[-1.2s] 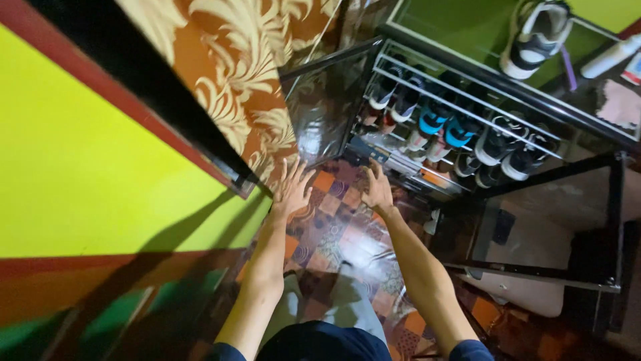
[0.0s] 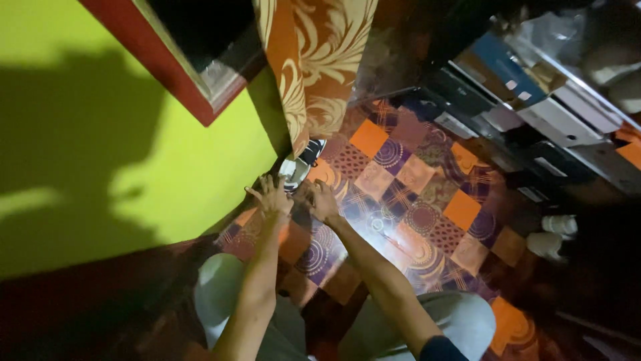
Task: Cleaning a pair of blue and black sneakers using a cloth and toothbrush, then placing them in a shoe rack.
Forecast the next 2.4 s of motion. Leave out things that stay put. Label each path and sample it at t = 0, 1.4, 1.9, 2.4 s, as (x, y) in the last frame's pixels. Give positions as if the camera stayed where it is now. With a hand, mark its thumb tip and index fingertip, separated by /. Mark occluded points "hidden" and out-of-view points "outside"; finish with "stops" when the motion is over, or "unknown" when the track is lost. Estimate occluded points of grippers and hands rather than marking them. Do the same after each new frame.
black and white sneaker: (302, 165) (318, 160) (346, 164) outside
left hand: (291, 196)/(283, 176) (285, 177)/(293, 162) (344, 192)/(334, 183) outside
right hand: (306, 205)/(308, 187) (319, 182)/(315, 178) (349, 196)/(345, 188) outside

